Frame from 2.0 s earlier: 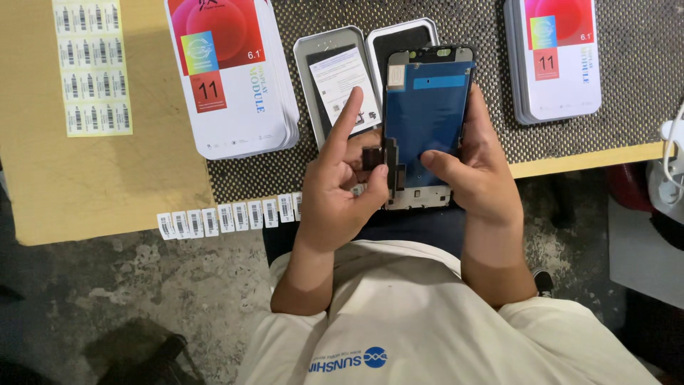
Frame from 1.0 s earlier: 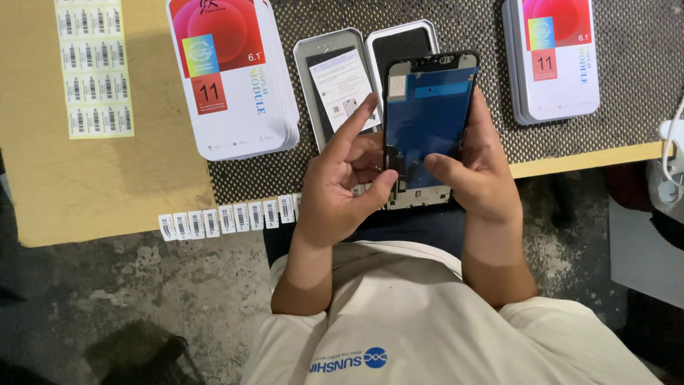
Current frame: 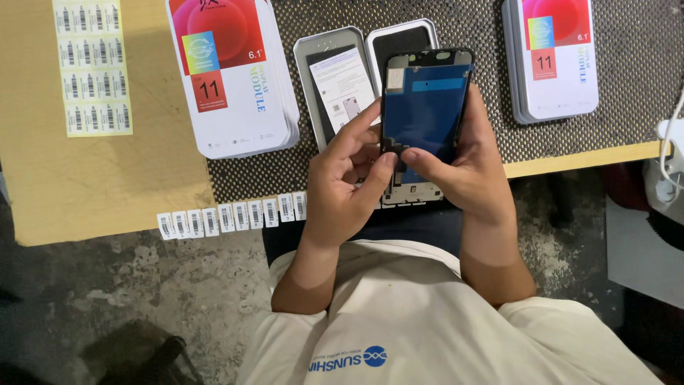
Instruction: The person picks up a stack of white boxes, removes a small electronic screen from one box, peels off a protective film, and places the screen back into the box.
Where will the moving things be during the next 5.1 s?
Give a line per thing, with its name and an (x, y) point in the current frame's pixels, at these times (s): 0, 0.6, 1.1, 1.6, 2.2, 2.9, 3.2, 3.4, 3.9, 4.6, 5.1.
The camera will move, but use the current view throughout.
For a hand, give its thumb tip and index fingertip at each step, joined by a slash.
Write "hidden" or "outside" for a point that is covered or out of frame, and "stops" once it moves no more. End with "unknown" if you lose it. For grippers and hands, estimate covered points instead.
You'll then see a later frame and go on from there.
phone display module with blue backing: (424, 128) (424, 128) (427, 129) (428, 128) (429, 128) (427, 129) (426, 127) (424, 127) (427, 117) (418, 113) (417, 112)
light blue film strip: (438, 84) (438, 83) (442, 85) (442, 85) (443, 84) (442, 88) (442, 87) (438, 86) (446, 72) (435, 71) (433, 72)
left hand: (392, 155)/(381, 107) (393, 169)/(381, 108) (398, 168)/(385, 109) (398, 171)/(387, 113) (405, 181)/(387, 111) (397, 167)/(384, 110) (397, 163)/(385, 108) (393, 161)/(383, 108) (416, 183)/(383, 95) (406, 181)/(374, 103) (405, 181)/(372, 105)
right hand: (408, 149)/(434, 82) (407, 141)/(432, 79) (423, 134)/(436, 82) (416, 147)/(439, 78) (412, 155)/(440, 78) (414, 154)/(437, 81) (413, 153)/(434, 78) (404, 142)/(433, 80) (468, 103)/(461, 52) (491, 59)/(480, 56) (487, 55)/(477, 56)

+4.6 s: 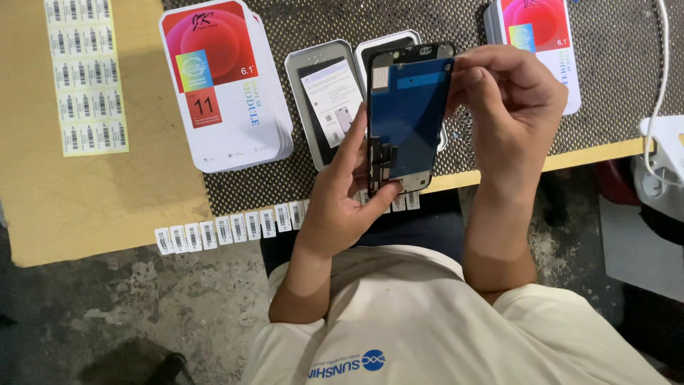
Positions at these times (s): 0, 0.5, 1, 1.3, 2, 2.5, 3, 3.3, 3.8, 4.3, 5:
phone display module with blue backing: (407, 120) (406, 119) (403, 118) (363, 111) (390, 127) (398, 141) (397, 142) (397, 143) (399, 144) (390, 140) (396, 146)
light blue film strip: (421, 79) (419, 80) (416, 79) (391, 177) (415, 107) (407, 103) (407, 107) (406, 108) (407, 109) (400, 102) (409, 107)
left hand: (399, 186)/(364, 112) (397, 186)/(362, 113) (397, 182)/(362, 116) (377, 174)/(323, 103) (388, 188)/(368, 122) (398, 200)/(362, 119) (399, 198)/(381, 124) (399, 198)/(377, 123) (399, 199)/(378, 123) (392, 202)/(361, 122) (399, 216)/(336, 122)
right hand: (473, 66)/(463, 63) (469, 62)/(460, 63) (444, 56)/(456, 63) (407, 156)/(409, 158) (443, 91)/(451, 95) (433, 86)/(447, 88) (432, 89)/(446, 93) (429, 95)/(459, 71) (418, 91)/(451, 50) (461, 104)/(455, 89) (454, 118)/(446, 116)

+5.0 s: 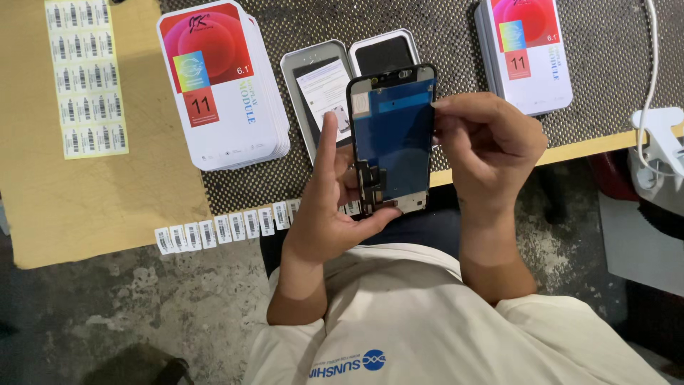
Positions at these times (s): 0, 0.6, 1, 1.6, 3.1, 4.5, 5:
phone display module with blue backing: (392, 141) (394, 142) (387, 136) (388, 136) (382, 164) (392, 207) (391, 209)
light blue film strip: (404, 103) (406, 103) (397, 97) (398, 98) (388, 126) (406, 165) (405, 166)
left hand: (397, 211)/(333, 119) (400, 212)/(344, 118) (397, 204)/(339, 116) (399, 206)/(339, 117) (399, 214)/(345, 128) (392, 247)/(390, 173) (393, 250)/(389, 174)
right hand: (448, 113)/(440, 111) (453, 106)/(442, 108) (446, 109)/(437, 104) (448, 106)/(440, 101) (432, 122)/(437, 116) (448, 171)/(441, 177) (440, 172)/(446, 176)

